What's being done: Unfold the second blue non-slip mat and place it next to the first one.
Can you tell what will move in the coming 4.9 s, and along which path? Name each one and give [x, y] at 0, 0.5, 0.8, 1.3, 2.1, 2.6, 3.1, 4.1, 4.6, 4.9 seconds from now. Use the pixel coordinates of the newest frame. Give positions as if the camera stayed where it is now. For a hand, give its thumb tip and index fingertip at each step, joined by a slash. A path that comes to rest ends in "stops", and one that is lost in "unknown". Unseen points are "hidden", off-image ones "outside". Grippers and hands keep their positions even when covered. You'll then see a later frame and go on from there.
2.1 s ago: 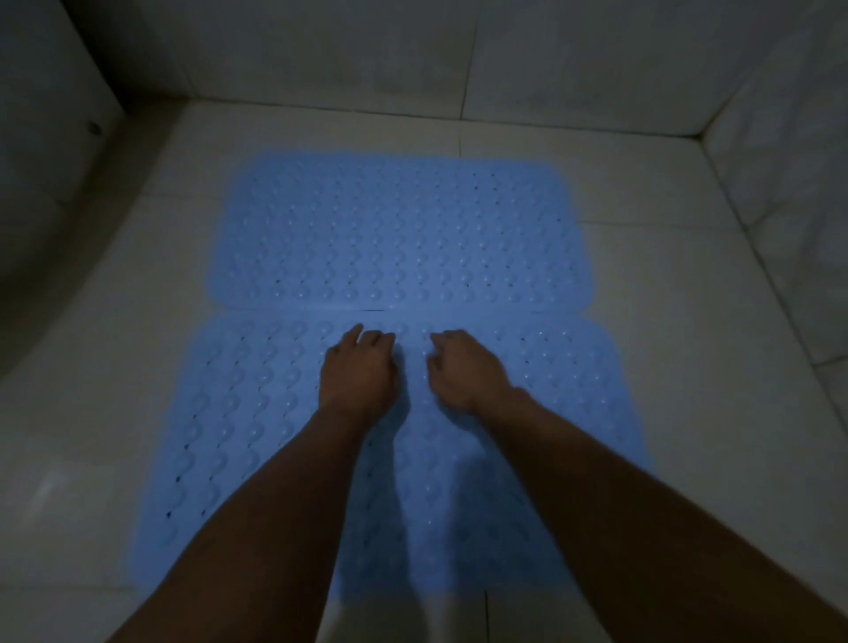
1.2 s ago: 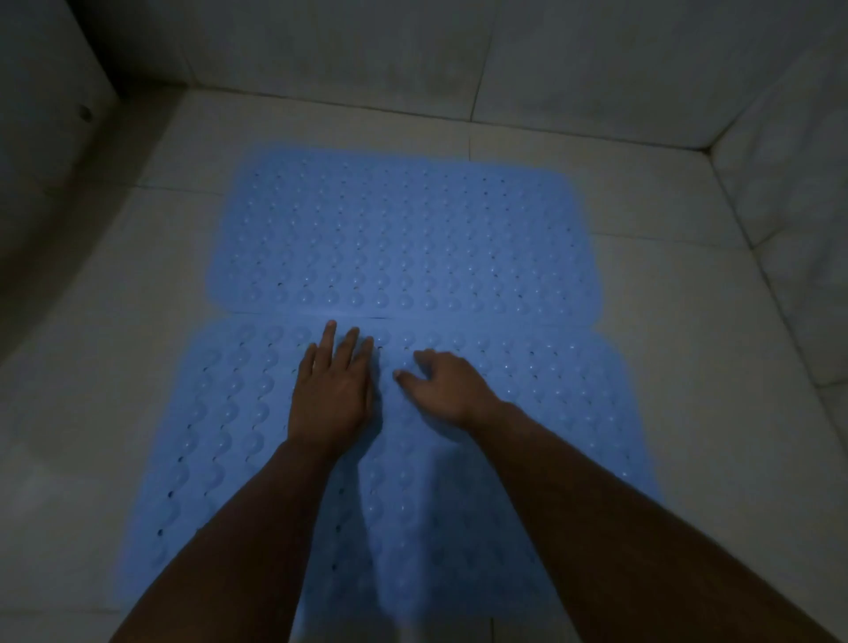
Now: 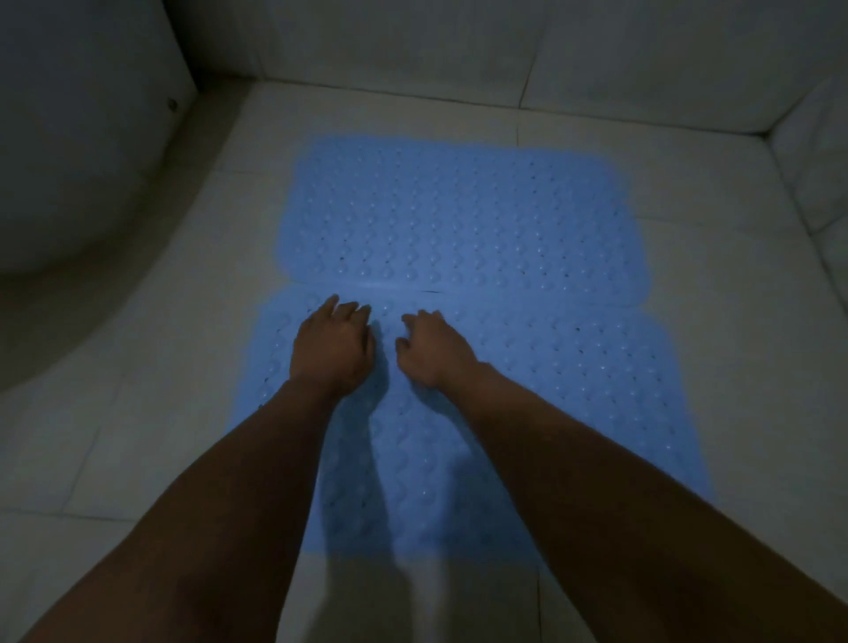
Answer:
left hand: [368, 329]/[361, 315] [324, 349]/[318, 324] [327, 341]/[320, 318] [400, 373]/[372, 329] [311, 347]/[307, 328] [255, 364]/[247, 336] [315, 364]/[301, 330] [315, 406]/[297, 364] [321, 417]/[299, 371] [294, 355]/[287, 358]
right hand: [398, 340]/[408, 318] [357, 384]/[392, 342] [357, 377]/[386, 341] [412, 297]/[408, 304] [345, 336]/[345, 314] [288, 384]/[328, 334] [326, 315]/[334, 301] [344, 318]/[339, 308] [368, 346]/[362, 339] [331, 378]/[338, 352]

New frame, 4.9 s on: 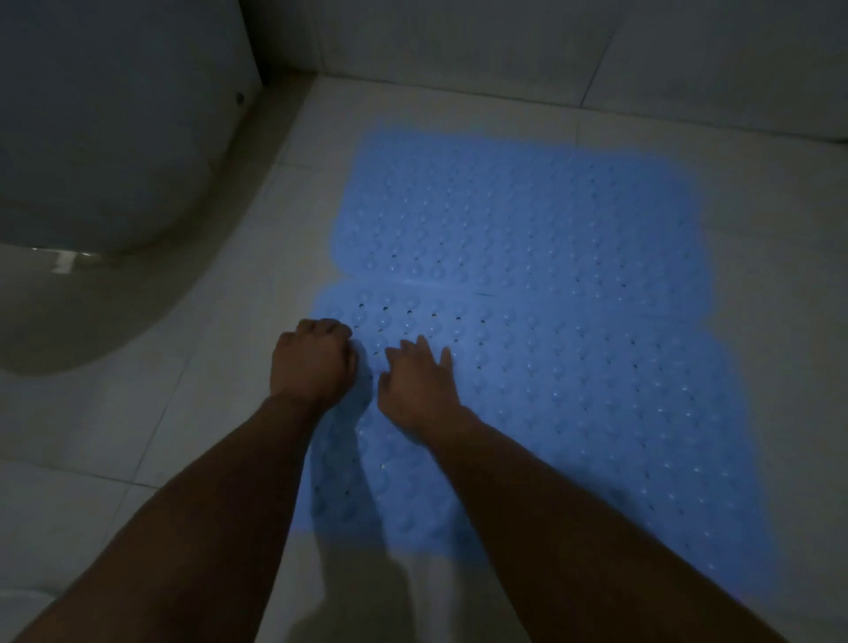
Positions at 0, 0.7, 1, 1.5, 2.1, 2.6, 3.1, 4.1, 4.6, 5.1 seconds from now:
left hand: [349, 350]/[340, 352] [328, 380]/[322, 353] [395, 396]/[387, 368] [484, 441]/[463, 386] [466, 393]/[455, 381] [449, 400]/[439, 365] [468, 387]/[455, 363] [577, 424]/[554, 405] [541, 422]/[537, 393] [573, 405]/[560, 378]
right hand: [383, 375]/[389, 349] [348, 422]/[378, 373] [425, 340]/[418, 332] [492, 361]/[485, 353] [492, 392]/[499, 368] [464, 440]/[500, 394] [501, 379]/[521, 343] [614, 378]/[605, 369] [562, 446]/[585, 405] [606, 402]/[597, 388]

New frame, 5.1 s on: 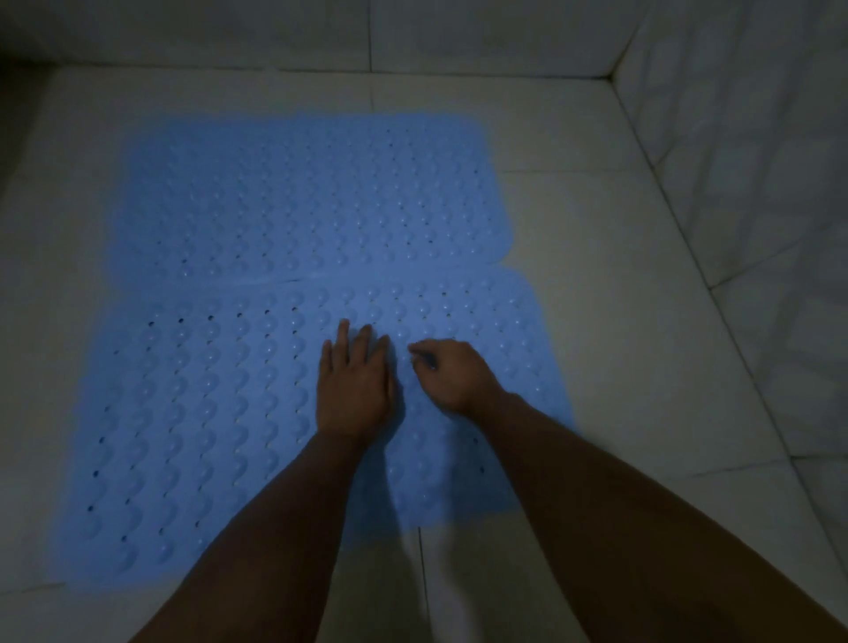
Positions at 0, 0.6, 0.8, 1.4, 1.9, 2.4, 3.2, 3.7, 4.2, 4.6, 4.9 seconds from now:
left hand: [385, 368]/[378, 344] [503, 407]/[483, 355] [500, 405]/[482, 361] [464, 375]/[462, 346] [462, 369]/[457, 342] [458, 386]/[453, 357] [496, 441]/[489, 400] [528, 460]/[502, 394] [405, 422]/[405, 394] [349, 415]/[349, 383] [347, 410]/[346, 379]
right hand: [415, 357]/[412, 346] [503, 320]/[495, 316] [506, 310]/[500, 307] [480, 399]/[499, 360] [478, 390]/[497, 352] [479, 427]/[518, 380] [517, 362]/[521, 356] [504, 348]/[502, 343] [447, 391]/[446, 377] [377, 453]/[407, 399] [371, 460]/[405, 398]

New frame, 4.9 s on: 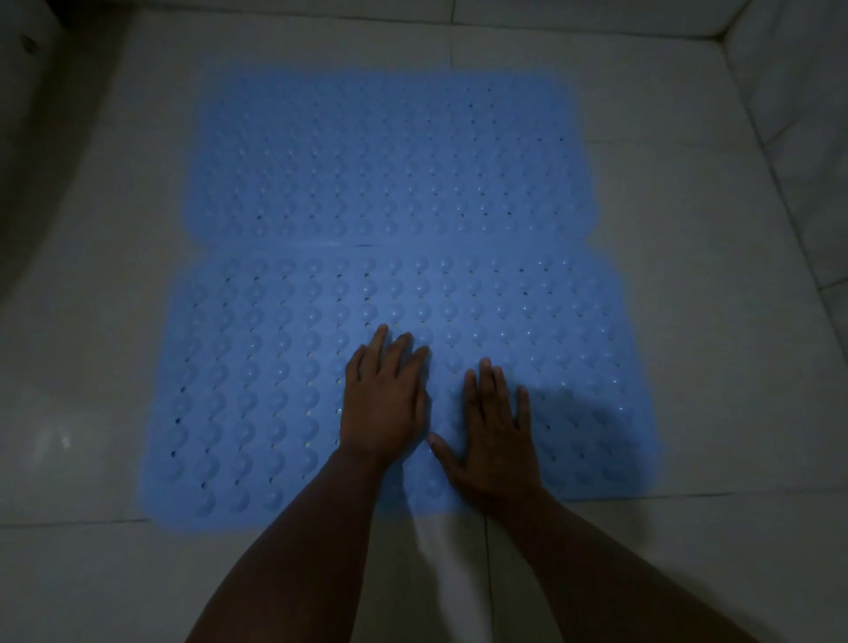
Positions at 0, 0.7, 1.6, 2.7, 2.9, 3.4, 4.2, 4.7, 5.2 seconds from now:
left hand: [418, 383]/[415, 352] [466, 432]/[451, 378] [325, 402]/[322, 370] [394, 429]/[366, 370] [394, 424]/[367, 368] [305, 375]/[308, 362] [195, 417]/[182, 381] [267, 433]/[233, 384] [278, 431]/[238, 380]
right hand: [438, 436]/[475, 376] [469, 337]/[471, 336] [365, 416]/[380, 375] [390, 347]/[392, 346] [395, 348]/[395, 342] [333, 339]/[344, 327] [219, 479]/[257, 408] [272, 362]/[276, 341] [310, 377]/[306, 370]

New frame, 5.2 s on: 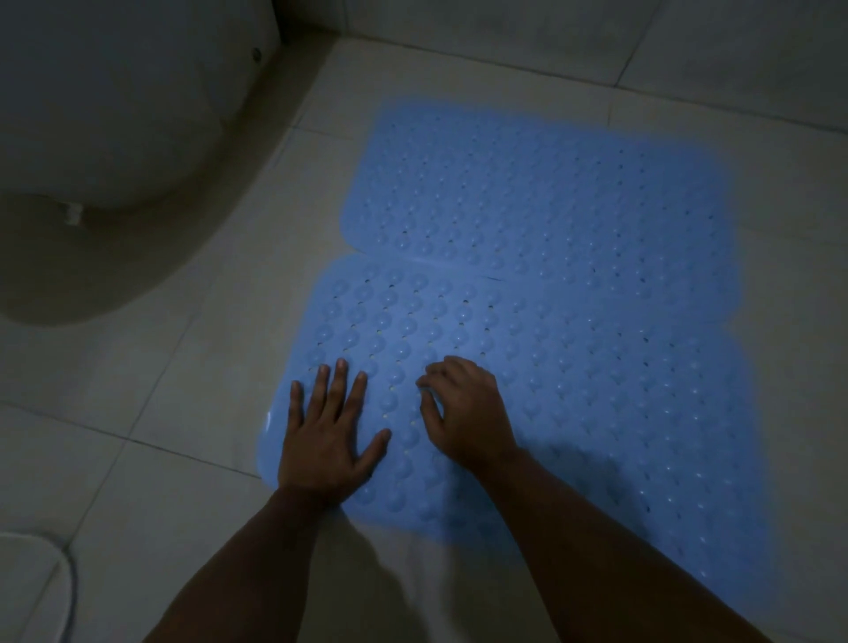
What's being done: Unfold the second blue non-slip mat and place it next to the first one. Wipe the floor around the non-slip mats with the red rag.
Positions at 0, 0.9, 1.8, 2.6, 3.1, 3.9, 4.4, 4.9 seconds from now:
left hand: [383, 432]/[360, 375] [368, 409]/[342, 354] [439, 347]/[430, 312] [506, 383]/[486, 336] [535, 362]/[515, 313] unknown
right hand: [428, 391]/[423, 383] [404, 368]/[403, 361] [486, 390]/[521, 353] [561, 344]/[560, 340] [595, 380]/[595, 369] unknown

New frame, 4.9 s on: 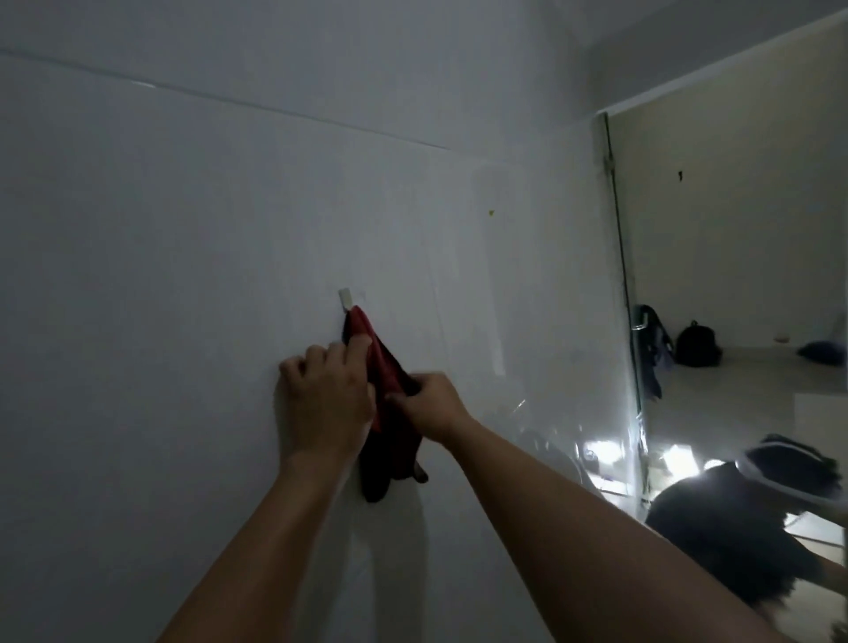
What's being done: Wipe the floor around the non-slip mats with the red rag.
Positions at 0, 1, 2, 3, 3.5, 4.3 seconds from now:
red rag: [387, 404] hidden hidden outside hidden outside

